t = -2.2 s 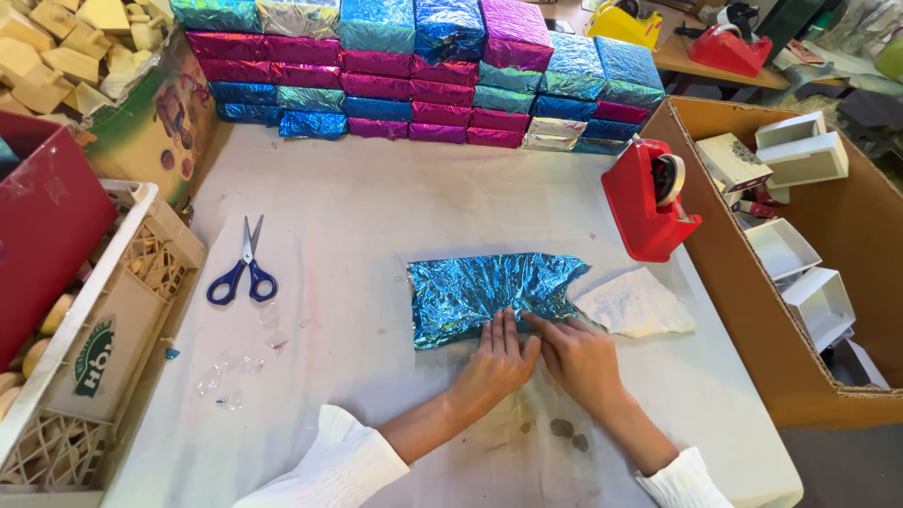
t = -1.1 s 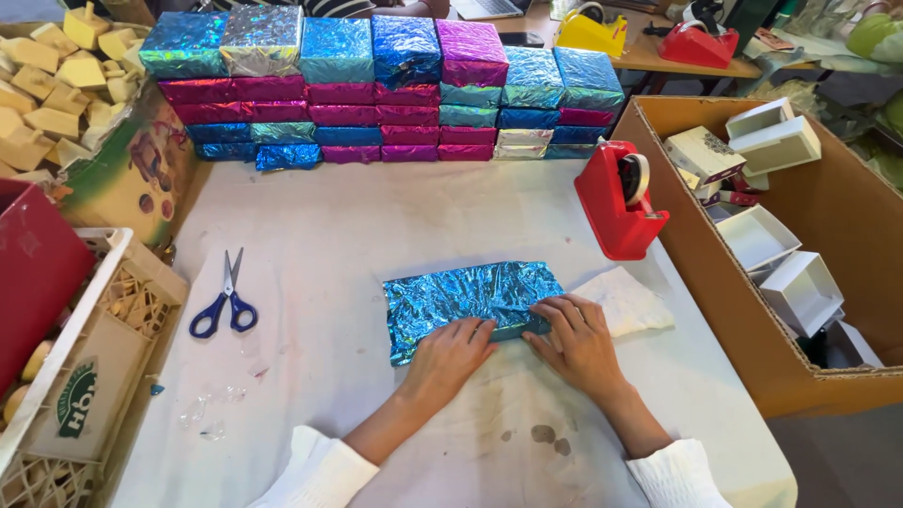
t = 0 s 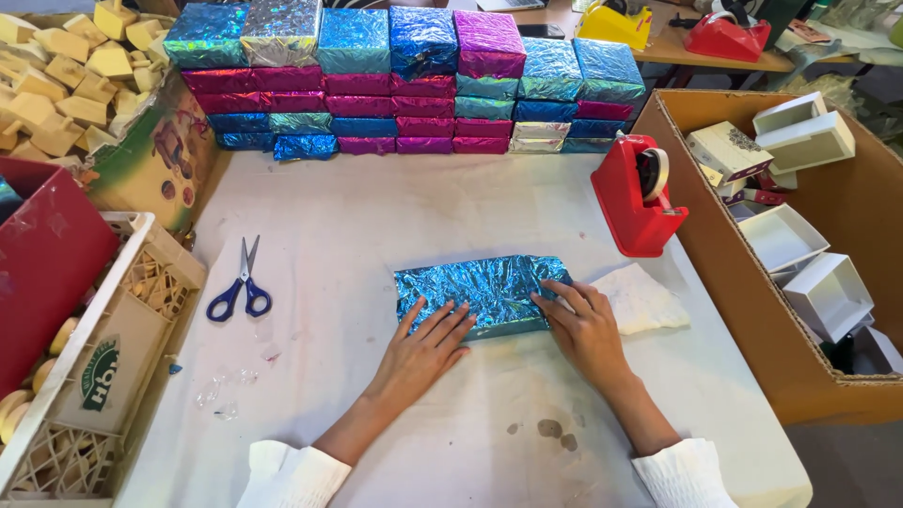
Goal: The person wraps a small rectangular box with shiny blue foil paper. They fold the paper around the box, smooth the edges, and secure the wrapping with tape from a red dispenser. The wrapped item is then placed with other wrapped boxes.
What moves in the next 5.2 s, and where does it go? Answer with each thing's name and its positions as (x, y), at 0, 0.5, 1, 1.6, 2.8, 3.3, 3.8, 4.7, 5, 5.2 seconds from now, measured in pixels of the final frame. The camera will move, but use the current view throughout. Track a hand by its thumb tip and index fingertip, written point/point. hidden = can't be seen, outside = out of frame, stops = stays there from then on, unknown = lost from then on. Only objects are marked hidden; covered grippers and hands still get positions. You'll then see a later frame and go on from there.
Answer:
small box wrapped in shiny blue foil: (483, 295) (483, 295) (482, 293) (484, 292) (485, 297) (490, 258) (488, 254) (493, 270) stops
left hand: (468, 351)/(472, 315) (468, 352)/(470, 317) (468, 352)/(471, 317) (466, 347)/(468, 314) (432, 334)/(443, 291) (444, 231)/(438, 240) (457, 198)/(453, 185) (494, 232)/(491, 222) (497, 241)/(497, 227) (494, 238)/(499, 227)
right hand: (548, 316)/(534, 295) (551, 320)/(530, 297) (523, 308)/(519, 298) (585, 268)/(593, 267) (534, 326)/(534, 300) (537, 247)/(536, 228) (549, 210)/(536, 191) (517, 228)/(512, 215) (513, 237)/(514, 195) (520, 252)/(517, 227)

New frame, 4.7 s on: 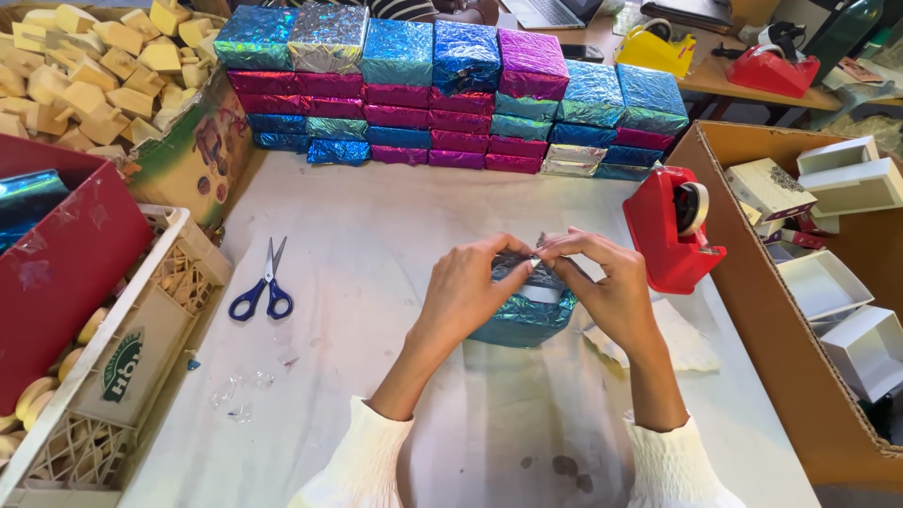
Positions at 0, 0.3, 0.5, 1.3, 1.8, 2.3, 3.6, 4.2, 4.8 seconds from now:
left hand: (529, 264)/(526, 252) (531, 273)/(532, 258) (528, 270)/(534, 258) (515, 300)/(528, 216) (531, 297)/(522, 275) (535, 290)/(520, 276) (473, 263)/(478, 259) (497, 280)/(493, 265) (496, 265)/(501, 238)
right hand: (553, 261)/(549, 248) (549, 272)/(554, 228) (553, 286)/(551, 259) (591, 239)/(590, 226) (568, 304)/(568, 268) (568, 291)/(574, 256) (589, 283)/(583, 270) (568, 292)/(563, 282) (575, 293)/(568, 276)

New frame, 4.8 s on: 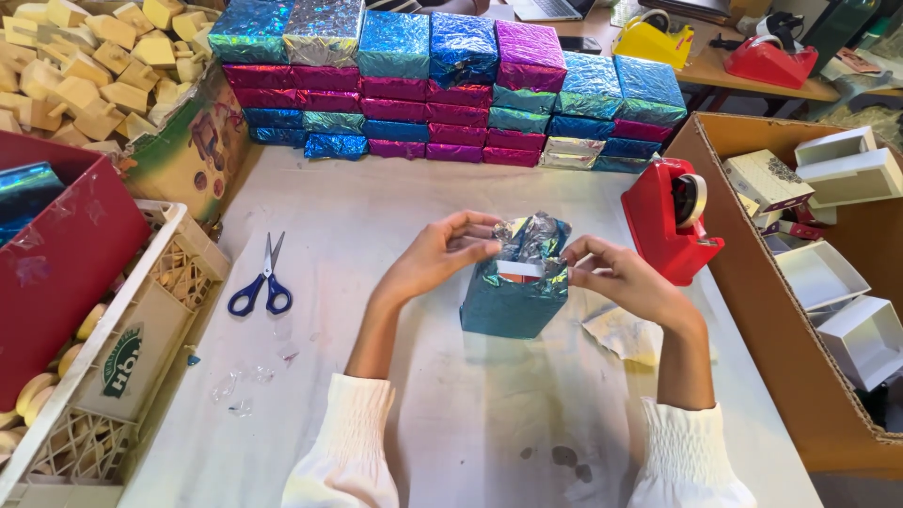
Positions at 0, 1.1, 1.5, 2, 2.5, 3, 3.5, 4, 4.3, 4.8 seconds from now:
small box wrapped in shiny blue foil: (515, 285) (542, 318) (521, 284) (513, 269) (517, 272) (514, 262) (516, 268) (511, 267) stops
left hand: (493, 254)/(498, 228) (523, 351)/(532, 229) (520, 296)/(495, 236) (478, 264)/(507, 201) (475, 225)/(488, 215) (461, 259)/(477, 211) (477, 259)/(479, 233) (458, 236)/(457, 218) (484, 250)/(481, 233) (506, 249)/(483, 224)
right hand: (572, 281)/(565, 265) (573, 228)/(554, 213) (591, 219)/(569, 206) (545, 274)/(557, 219) (555, 277)/(567, 226) (554, 275)/(575, 223) (551, 274)/(572, 220) (567, 269)/(570, 226) (573, 248)/(565, 223) (542, 257)/(554, 236)

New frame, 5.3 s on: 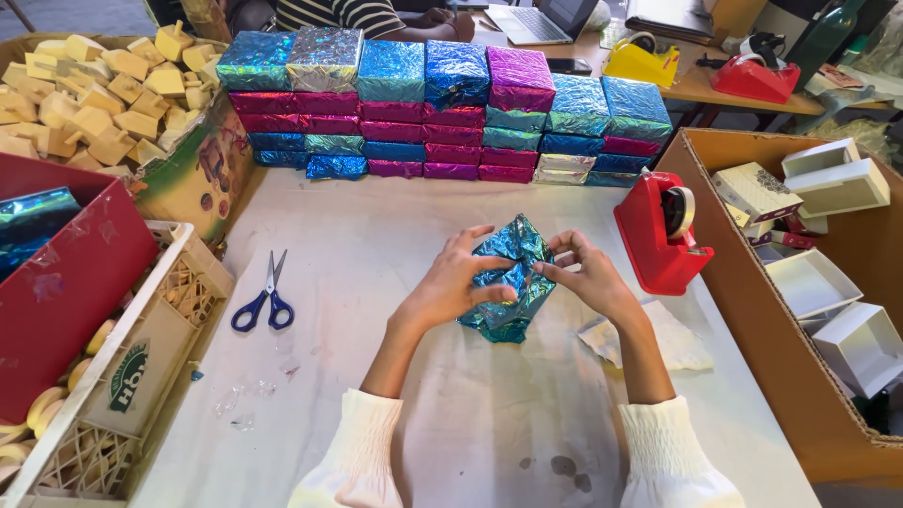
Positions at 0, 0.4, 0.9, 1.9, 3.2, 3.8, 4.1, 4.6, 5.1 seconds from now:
small box wrapped in shiny blue foil: (509, 285) (514, 284) (506, 287) (516, 293) (499, 298) stops
left hand: (515, 299)/(510, 266) (509, 327)/(513, 257) (510, 282)/(506, 259) (537, 267)/(525, 269) (487, 290)/(484, 244) (498, 278)/(485, 237) (498, 282)/(483, 268) (477, 284)/(493, 255) (486, 277)/(485, 235)
right hand: (537, 269)/(549, 249) (537, 269)/(552, 251) (541, 281)/(544, 263) (533, 298)/(534, 268) (532, 300)/(534, 277) (529, 291)/(531, 275) stops

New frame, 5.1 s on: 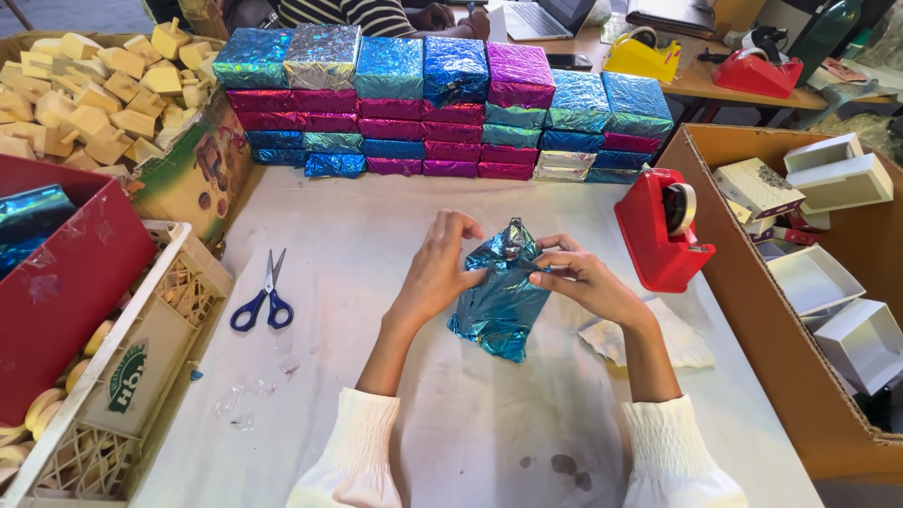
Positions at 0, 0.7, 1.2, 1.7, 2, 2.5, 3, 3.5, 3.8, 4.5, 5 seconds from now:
left hand: (486, 274)/(485, 232) (482, 256)/(492, 231) (490, 258)/(496, 245) (500, 260)/(491, 240) (457, 262)/(448, 244) (494, 270)/(490, 233) (487, 244)/(481, 238) (489, 242)/(488, 235) (481, 234)/(484, 230) (477, 267)/(449, 200) (496, 279)/(481, 244)
right hand: (534, 283)/(533, 277) (532, 284)/(520, 268) (542, 270)/(521, 247) (559, 251)/(557, 246) (577, 251)/(579, 235) (549, 281)/(536, 260) (528, 280)/(536, 269) (527, 285)/(535, 273) (526, 285)/(533, 274) (527, 282)/(536, 271) (522, 277)/(532, 222)

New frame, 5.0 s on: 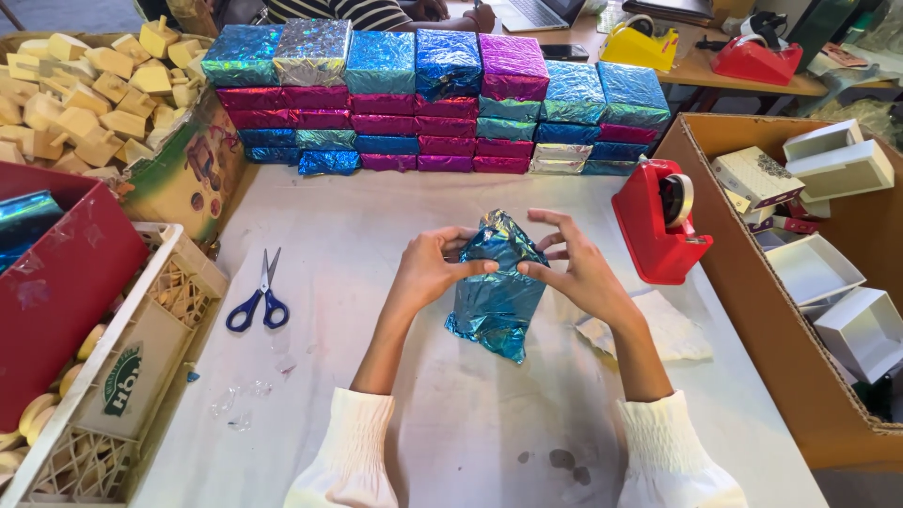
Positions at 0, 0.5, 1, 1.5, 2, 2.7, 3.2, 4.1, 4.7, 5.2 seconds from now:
left hand: (494, 271)/(479, 236) (495, 263)/(485, 232) (493, 245)/(482, 240) (487, 261)/(485, 245) (486, 274)/(493, 247) (474, 257)/(493, 245) (486, 275)/(492, 247) (485, 275)/(495, 247) (491, 256)/(458, 214) (488, 264)/(451, 225)
right hand: (520, 269)/(530, 213) (520, 261)/(524, 224) (515, 259)/(518, 245) (526, 261)/(523, 243) (531, 258)/(523, 248) (530, 263)/(515, 253) (518, 272)/(509, 240) (516, 258)/(511, 250) (514, 256)/(514, 255) (519, 252)/(519, 223)

